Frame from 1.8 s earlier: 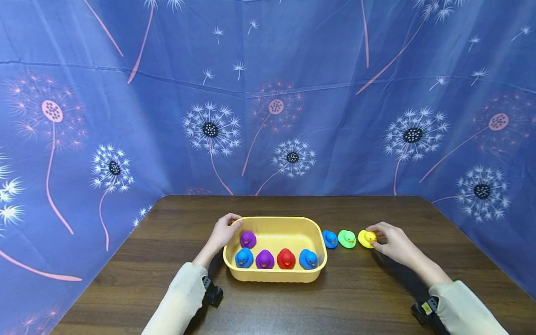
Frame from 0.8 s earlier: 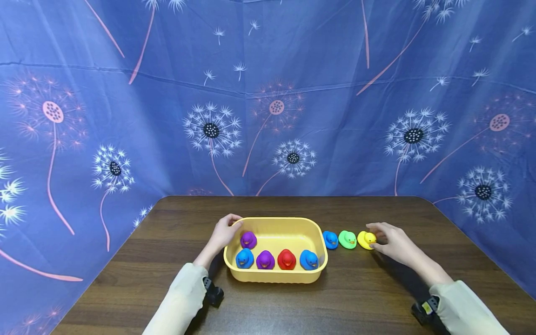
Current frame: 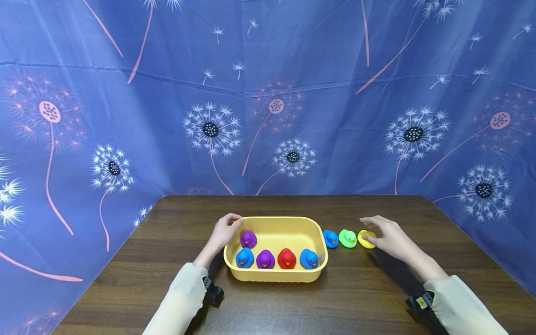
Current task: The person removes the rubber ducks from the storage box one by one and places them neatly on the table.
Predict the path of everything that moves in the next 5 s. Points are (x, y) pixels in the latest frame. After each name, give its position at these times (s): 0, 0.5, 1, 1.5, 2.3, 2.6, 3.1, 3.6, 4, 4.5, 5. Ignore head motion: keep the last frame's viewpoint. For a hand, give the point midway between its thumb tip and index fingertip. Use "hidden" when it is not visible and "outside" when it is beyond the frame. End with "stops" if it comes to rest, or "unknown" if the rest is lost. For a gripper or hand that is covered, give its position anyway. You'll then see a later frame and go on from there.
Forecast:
right hand: (369, 230) (356, 227) (339, 223) (322, 221) (298, 226) (289, 228) (277, 229) (267, 231) (259, 230) (253, 235) (250, 237)

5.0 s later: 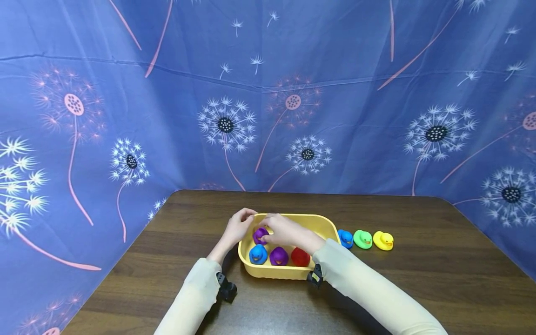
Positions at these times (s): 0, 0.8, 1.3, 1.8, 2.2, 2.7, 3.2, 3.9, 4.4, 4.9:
purple rubber duck: (260, 236) (262, 237) (264, 237) (266, 237) (268, 238) (270, 234) (278, 228) (294, 224) (306, 221) (316, 220)
right hand: (264, 235) (266, 239) (267, 238) (269, 240) (270, 240) (270, 236) (278, 230) (296, 224) (310, 221) (320, 219)

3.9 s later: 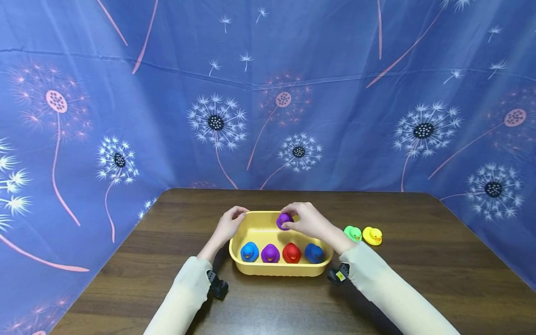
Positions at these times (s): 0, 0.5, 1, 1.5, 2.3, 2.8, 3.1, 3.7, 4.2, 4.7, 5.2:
purple rubber duck: (285, 221) (297, 219) (307, 217) (318, 218) (325, 222) (331, 219) (336, 219) (344, 222) (352, 222) (361, 222) (370, 225)
right hand: (286, 221) (300, 218) (310, 216) (322, 217) (331, 223) (340, 220) (345, 220) (353, 224) (361, 223) (372, 224) (382, 227)

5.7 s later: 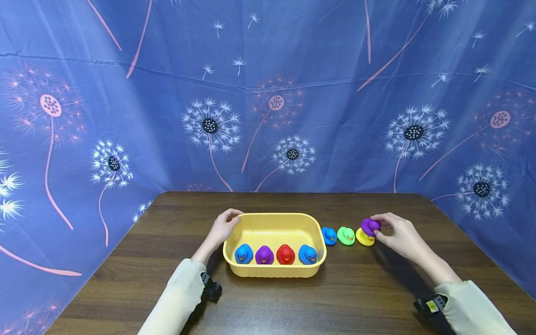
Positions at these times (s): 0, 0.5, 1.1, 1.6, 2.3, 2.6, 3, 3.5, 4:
purple rubber duck: (370, 227) (376, 228) (383, 230) (385, 235) stops
right hand: (381, 228) (388, 228) (395, 230) (397, 237) (395, 241) (393, 241) (394, 240) (393, 238) (396, 234)

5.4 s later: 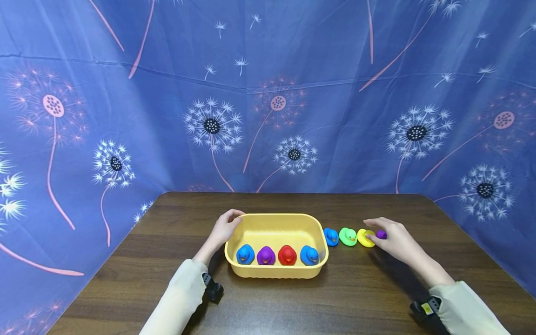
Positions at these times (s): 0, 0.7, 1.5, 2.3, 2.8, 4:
right hand: (372, 231) (357, 230) (342, 229) (320, 239) (310, 247) (309, 256)

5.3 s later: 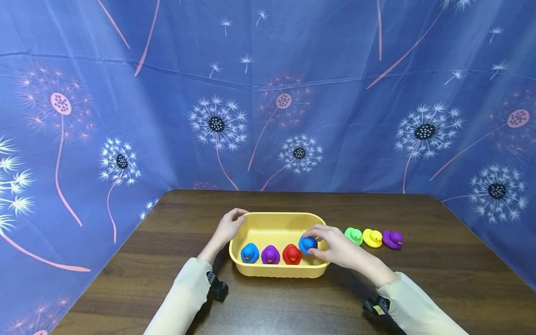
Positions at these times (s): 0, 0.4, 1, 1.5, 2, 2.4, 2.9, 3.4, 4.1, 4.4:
blue rubber duck: (308, 245) (308, 243) (314, 240) (323, 237) (331, 240) (338, 242) (342, 245) (342, 250) (342, 259) (342, 260)
right hand: (311, 248) (313, 247) (320, 245) (330, 242) (338, 242) (345, 244) (350, 247) (350, 253) (349, 261) (349, 262)

